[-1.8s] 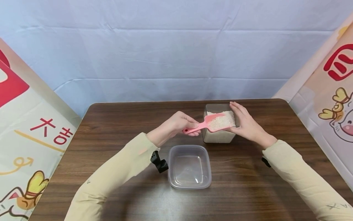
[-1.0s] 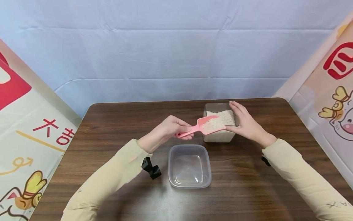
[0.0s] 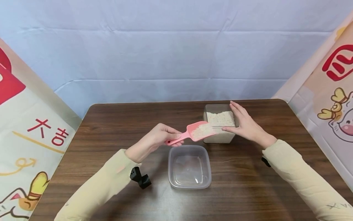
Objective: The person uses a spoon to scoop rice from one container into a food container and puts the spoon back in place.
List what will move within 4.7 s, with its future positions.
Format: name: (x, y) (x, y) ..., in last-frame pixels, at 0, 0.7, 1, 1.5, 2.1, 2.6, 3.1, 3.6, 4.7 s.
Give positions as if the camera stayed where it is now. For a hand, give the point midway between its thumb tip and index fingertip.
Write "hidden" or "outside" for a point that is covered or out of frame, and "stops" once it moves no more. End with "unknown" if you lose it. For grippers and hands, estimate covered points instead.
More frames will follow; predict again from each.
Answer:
pink plastic scoop: (195, 132) (191, 133) (189, 133) (188, 134) (184, 137) (182, 139) (179, 140) (177, 146) (176, 154)
left hand: (186, 136) (182, 138) (181, 138) (179, 138) (175, 141) (172, 143) (170, 143) (167, 148) (167, 155)

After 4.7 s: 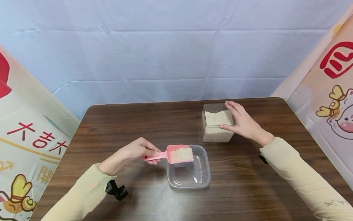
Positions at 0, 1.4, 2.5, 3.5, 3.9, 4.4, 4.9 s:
pink plastic scoop: (174, 154) (175, 158) (176, 159) (177, 161) stops
left hand: (164, 155) (166, 158) (168, 160) (170, 161) (172, 161) stops

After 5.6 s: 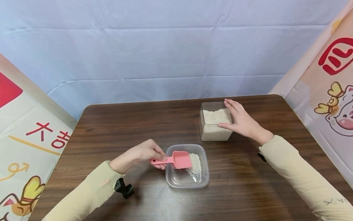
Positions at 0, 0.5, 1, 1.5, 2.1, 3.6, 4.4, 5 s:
pink plastic scoop: (176, 160) (177, 156) (179, 152) (179, 148) (182, 141) (188, 130) (189, 122) (192, 117)
left hand: (172, 161) (171, 158) (171, 155) (172, 152) (174, 146) (180, 135) (183, 127) (186, 121)

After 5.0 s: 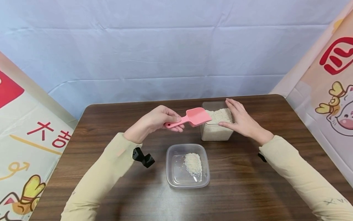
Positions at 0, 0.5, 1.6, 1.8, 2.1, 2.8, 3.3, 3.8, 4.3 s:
pink plastic scoop: (192, 117) (196, 115) (201, 112) (201, 112) (203, 112) (207, 113) (208, 113) (209, 115) (209, 117)
left hand: (186, 121) (190, 117) (199, 112) (200, 112) (202, 111) (208, 111) (211, 110) (211, 111) (213, 113)

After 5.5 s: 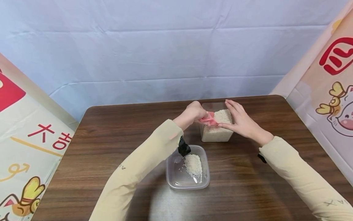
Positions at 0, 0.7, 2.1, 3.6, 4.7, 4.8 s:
pink plastic scoop: (209, 120) (210, 119) (213, 118) (216, 117) (218, 114) (218, 114)

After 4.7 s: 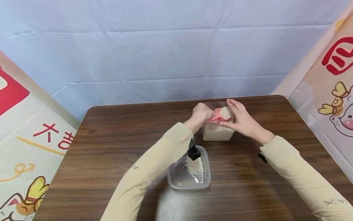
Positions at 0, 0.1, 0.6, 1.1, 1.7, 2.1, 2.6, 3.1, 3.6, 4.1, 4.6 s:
pink plastic scoop: (220, 115) (220, 114) (220, 114) (219, 113) (218, 113) (218, 113) (217, 114) (216, 114) (214, 113) stops
left hand: (217, 116) (217, 116) (217, 115) (216, 114) (215, 113) (215, 114) (213, 114) (212, 115) (209, 115) stops

